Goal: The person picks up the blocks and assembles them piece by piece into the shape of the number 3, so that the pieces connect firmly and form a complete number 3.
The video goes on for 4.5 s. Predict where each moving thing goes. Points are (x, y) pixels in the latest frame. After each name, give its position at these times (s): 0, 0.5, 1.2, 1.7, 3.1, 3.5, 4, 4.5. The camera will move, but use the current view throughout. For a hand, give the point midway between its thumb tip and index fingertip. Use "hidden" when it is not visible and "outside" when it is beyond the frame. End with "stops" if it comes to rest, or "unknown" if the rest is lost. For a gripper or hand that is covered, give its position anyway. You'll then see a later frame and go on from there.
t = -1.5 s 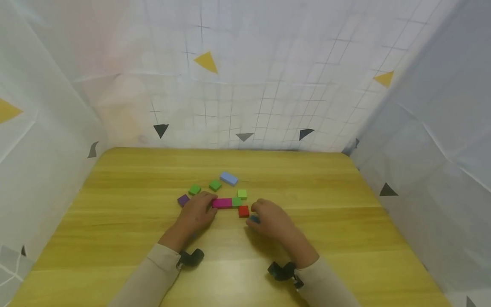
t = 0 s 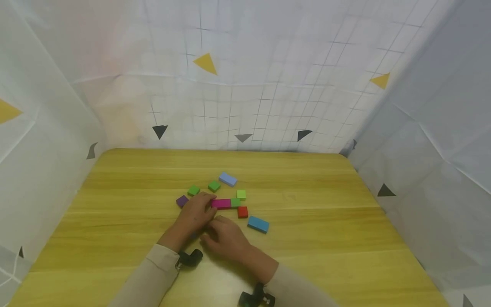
small light blue square block: hidden (194, 235) (194, 235) (193, 235) (198, 236) (204, 236) (205, 235) (213, 234)
right hand: (208, 232) (204, 235) (201, 234) (200, 236) (204, 236) (212, 240) (214, 240) (221, 237)

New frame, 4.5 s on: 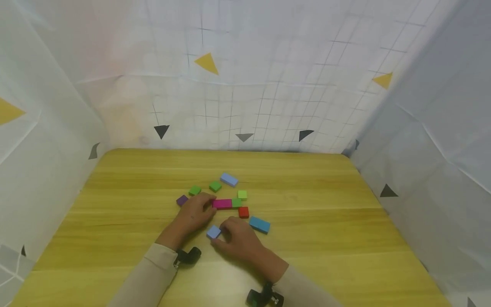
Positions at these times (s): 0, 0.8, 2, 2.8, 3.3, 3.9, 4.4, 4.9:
small light blue square block: (213, 233) (222, 230) (228, 227) (236, 225) (239, 225) (242, 224) stops
long cyan-blue rectangular block: (259, 224) (263, 224) (267, 223) (274, 223) (277, 224) stops
right hand: (221, 237) (229, 234) (236, 231) (243, 229) (246, 229) (248, 228) stops

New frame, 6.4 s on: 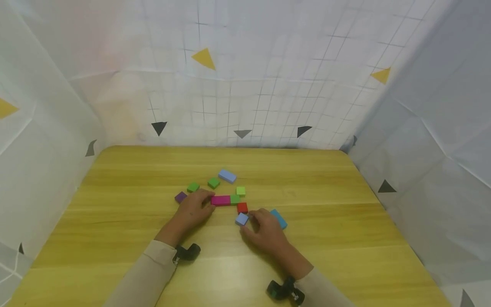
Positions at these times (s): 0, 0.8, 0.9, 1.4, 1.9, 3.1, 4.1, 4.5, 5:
long cyan-blue rectangular block: (278, 219) (276, 217) (275, 217) (274, 215) (274, 216) (270, 221) (264, 229) (261, 231) (256, 236)
right hand: (250, 222) (257, 219) (259, 217) (276, 210) (276, 213) (273, 222) (265, 229) (263, 231) (254, 237)

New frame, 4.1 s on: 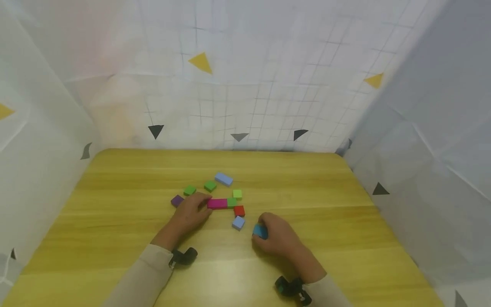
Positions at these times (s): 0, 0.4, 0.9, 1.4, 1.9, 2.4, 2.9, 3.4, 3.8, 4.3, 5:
long cyan-blue rectangular block: (261, 231) (258, 234) (253, 238) (246, 243) (237, 247) (235, 246) (233, 244) (229, 241) (228, 240) (226, 237) (225, 233)
right hand: (262, 231) (260, 234) (251, 240) (245, 246) (237, 250) (243, 247) (240, 249) (237, 245) (237, 244) (236, 241) (235, 239)

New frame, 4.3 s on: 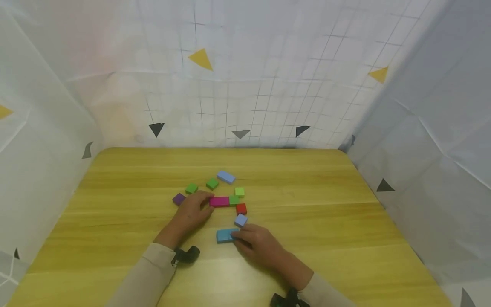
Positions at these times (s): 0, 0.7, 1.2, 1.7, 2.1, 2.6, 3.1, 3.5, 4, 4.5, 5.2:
left hand: (219, 201) (219, 201) (219, 201) (219, 201) (219, 201) (219, 201) (219, 201) (219, 201) (219, 200) (216, 198) (205, 193)

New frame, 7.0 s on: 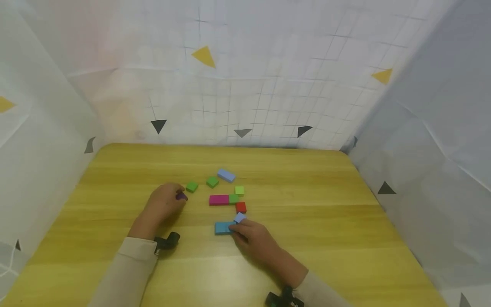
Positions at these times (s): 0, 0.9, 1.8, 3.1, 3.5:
small dark purple block: (181, 197) (187, 204) (193, 211) (203, 221) (205, 221)
left hand: (188, 195) (195, 205) (201, 215) (212, 224) (214, 224)

